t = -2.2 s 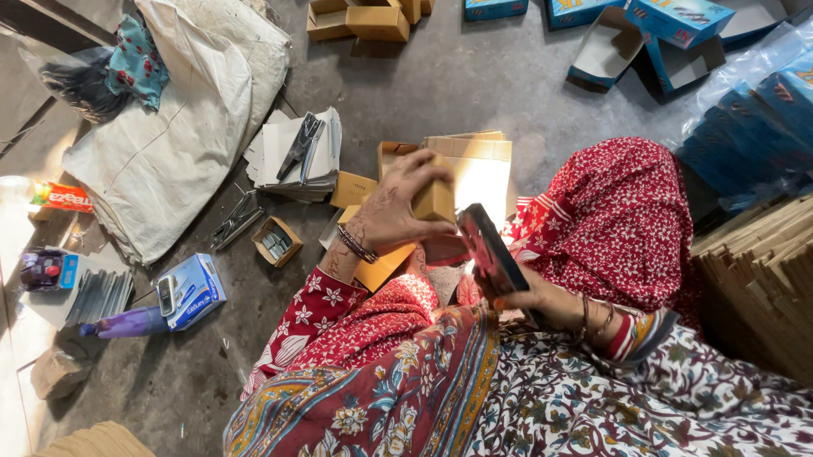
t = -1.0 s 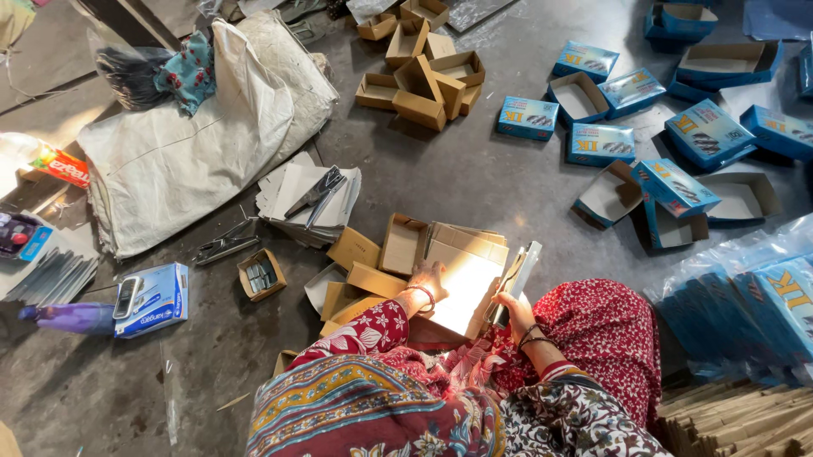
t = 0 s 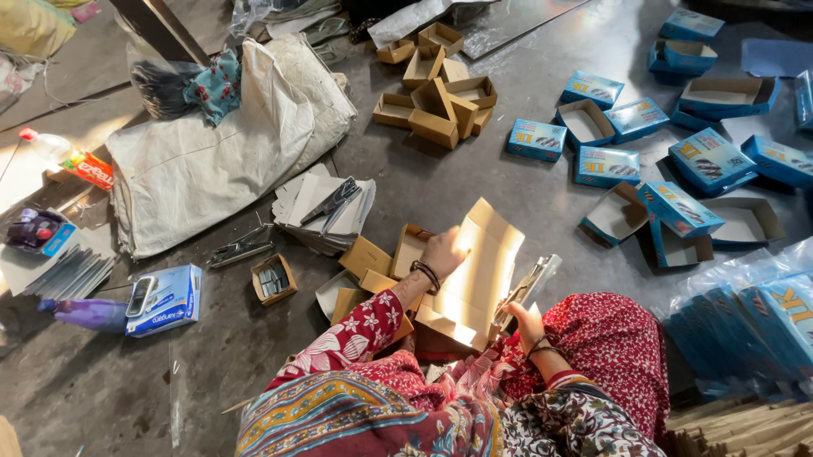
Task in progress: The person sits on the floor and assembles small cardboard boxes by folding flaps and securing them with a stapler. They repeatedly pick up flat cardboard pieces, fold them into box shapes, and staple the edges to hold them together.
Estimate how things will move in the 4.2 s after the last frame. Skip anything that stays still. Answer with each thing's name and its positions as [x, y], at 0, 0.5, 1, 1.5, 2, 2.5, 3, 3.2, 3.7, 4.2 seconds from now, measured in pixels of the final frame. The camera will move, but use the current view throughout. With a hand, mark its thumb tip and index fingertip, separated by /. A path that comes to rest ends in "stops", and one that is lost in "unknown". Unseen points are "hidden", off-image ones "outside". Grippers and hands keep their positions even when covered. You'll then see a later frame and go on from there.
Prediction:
metal stapler with black top: [528, 289] hidden hidden hidden hidden hidden hidden hidden [540, 302] [586, 366]
brown cardboard box blank: [473, 273] [509, 304] [565, 339] [547, 343] [548, 339] [538, 352] [506, 322] [506, 311] [518, 315] [546, 329]
left hand: [469, 246]/[463, 220] [494, 259]/[493, 216] [541, 280]/[549, 241] [540, 278]/[549, 276] [534, 276]/[544, 249] [536, 298]/[556, 265] [473, 263]/[509, 233] [477, 273]/[506, 233] [494, 343]/[518, 278] [519, 379]/[545, 311]
right hand: [503, 296]/[502, 291] [538, 287]/[513, 278] [642, 302]/[658, 272] [571, 318]/[581, 283] [538, 300]/[564, 283] [567, 287]/[568, 278] [491, 291]/[506, 272] [484, 296]/[500, 279] [560, 336]/[525, 314] [603, 447]/[543, 383]

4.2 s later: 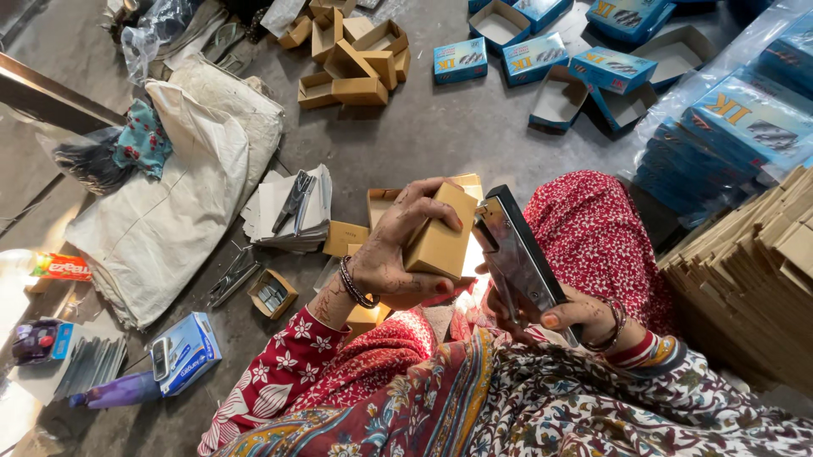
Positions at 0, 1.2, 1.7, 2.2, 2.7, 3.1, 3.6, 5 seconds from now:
metal stapler with black top: [521, 260] [513, 291] [509, 309] [499, 310] [470, 233] [449, 243] hidden hidden
brown cardboard box blank: [440, 235] [443, 233] [445, 240] [453, 246] [411, 181] [431, 190] [476, 235] [443, 256]
left hand: [451, 291]/[454, 223] [454, 290]/[458, 222] [453, 301]/[461, 230] [456, 305]/[469, 237] [444, 237]/[401, 141] [450, 236]/[397, 143] [461, 251]/[463, 187] [449, 209]/[448, 168]
right hand: [550, 324]/[494, 292] [533, 356]/[498, 318] [534, 369]/[503, 325] [497, 361]/[490, 343] [461, 261]/[468, 233] [447, 235]/[455, 224] [524, 202]/[513, 187] [468, 213]/[469, 197]

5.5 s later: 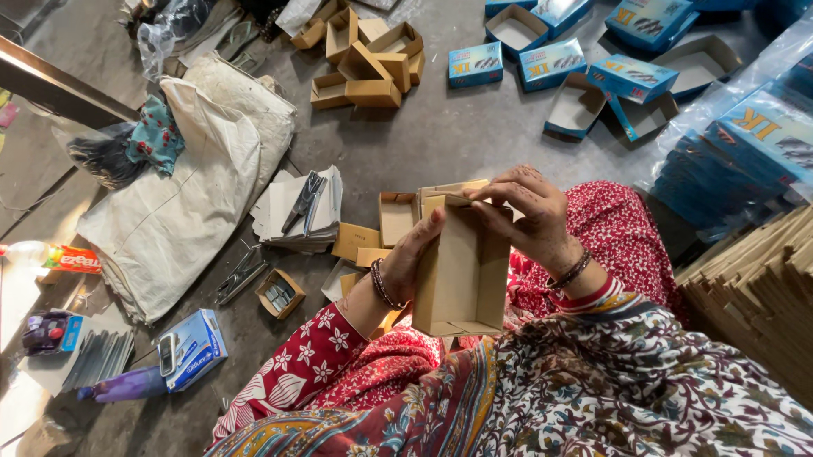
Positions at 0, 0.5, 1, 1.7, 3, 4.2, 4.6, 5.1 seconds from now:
metal stapler with black top: hidden hidden [487, 235] [540, 270] [511, 309] [494, 218] [493, 218] [477, 240]
brown cardboard box blank: [462, 264] [438, 250] [427, 234] [458, 239] [458, 247] [431, 309] stops
brown cardboard box blank: hidden hidden hidden hidden hidden [449, 236] [453, 236] [439, 152]
left hand: [436, 209]/[468, 218] [406, 217]/[434, 184] [440, 276]/[435, 202] [474, 302]/[471, 230] [472, 300]/[476, 241] [431, 251]/[423, 235] [435, 244]/[424, 222] [423, 163]/[411, 134]
right hand: [481, 205]/[482, 195] [455, 228]/[461, 212] [495, 248]/[480, 246] [569, 326]/[500, 290] [515, 365]/[507, 353] [479, 234]/[476, 230] [478, 228]/[474, 230] [473, 253]/[479, 226]

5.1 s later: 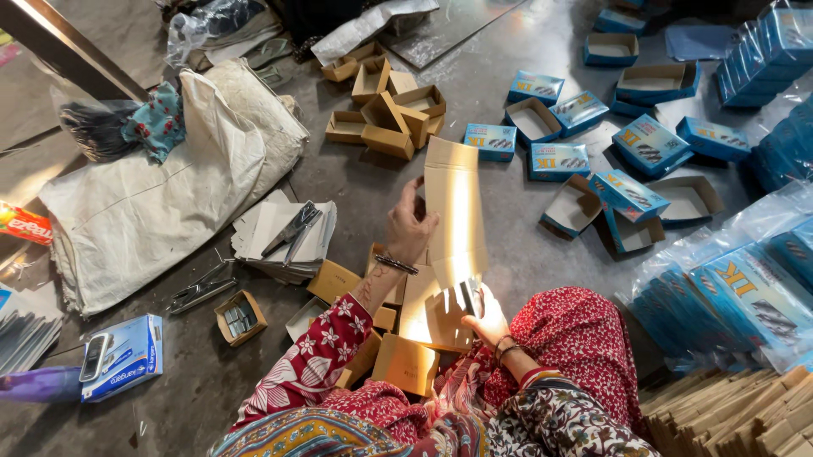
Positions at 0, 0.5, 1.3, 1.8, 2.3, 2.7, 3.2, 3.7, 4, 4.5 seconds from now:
metal stapler with black top: [467, 300] hidden hidden hidden hidden hidden hidden [469, 307] [476, 318] [546, 372]
brown cardboard box blank: [453, 209] [512, 295] [502, 348] [494, 352] [473, 357] [471, 352] [439, 333] [441, 318] [441, 316] [454, 312]
left hand: [435, 217]/[429, 186] [478, 286]/[480, 249] [459, 286]/[461, 272] [462, 285]/[477, 274] [473, 286]/[480, 261] [456, 293]/[486, 273] [404, 322]/[444, 270] [436, 377]/[453, 298] [439, 376]/[452, 296] [461, 375]/[467, 297]
right hand: [462, 313]/[472, 286] [555, 281]/[543, 258] [561, 304]/[575, 269] [544, 304]/[536, 288] [481, 300]/[494, 279] [489, 289]/[491, 277] [458, 310]/[473, 283] [454, 319]/[477, 299] [472, 306]/[462, 311] [566, 422]/[493, 369]

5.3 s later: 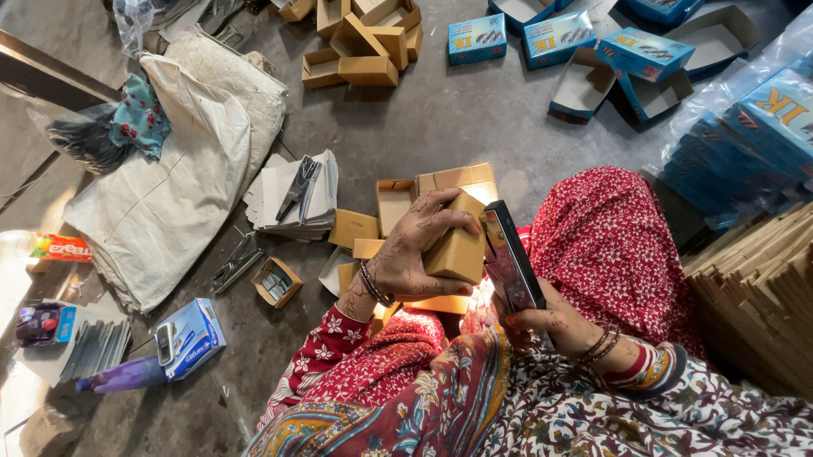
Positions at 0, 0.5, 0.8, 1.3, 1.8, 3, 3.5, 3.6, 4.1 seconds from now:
metal stapler with black top: [511, 258] [512, 291] [510, 301] [509, 300] [487, 220] [463, 195] hidden hidden hidden
brown cardboard box blank: [455, 241] [451, 236] [450, 234] [456, 240] [424, 196] [493, 263] [467, 241] [466, 249] [466, 263]
left hand: [471, 299]/[473, 230] [463, 288]/[465, 222] [462, 287]/[464, 222] [467, 295]/[473, 228] [456, 245]/[409, 158] [458, 240]/[486, 203] [438, 220]/[459, 186] [438, 220]/[454, 184] [460, 217]/[470, 188]
right hand: [516, 321]/[505, 311] [538, 360]/[494, 309] [536, 362]/[505, 308] [517, 358]/[502, 338] [480, 260]/[484, 231] [523, 218]/[501, 212] [526, 205]/[499, 191] [499, 225]/[491, 196] [488, 216]/[497, 210]

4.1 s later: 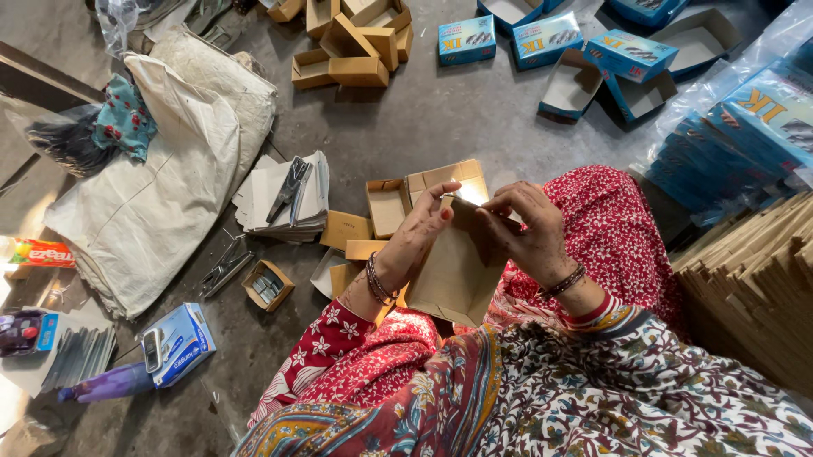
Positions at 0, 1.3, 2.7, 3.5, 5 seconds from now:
metal stapler with black top: hidden [470, 215] [506, 262] [507, 291] [463, 222]
brown cardboard box blank: [415, 294] [415, 294] [415, 294] [415, 294] [367, 288]
brown cardboard box blank: [460, 260] [412, 241] [444, 245] [446, 240] [386, 280]
left hand: [453, 215]/[463, 185] [389, 240]/[411, 194] [454, 295]/[464, 238] [460, 281]/[465, 230] [354, 286]/[341, 283]
right hand: [481, 213]/[490, 206] [493, 223]/[466, 224] [516, 322]/[502, 315] [516, 352]/[504, 332] [439, 322]/[412, 267]

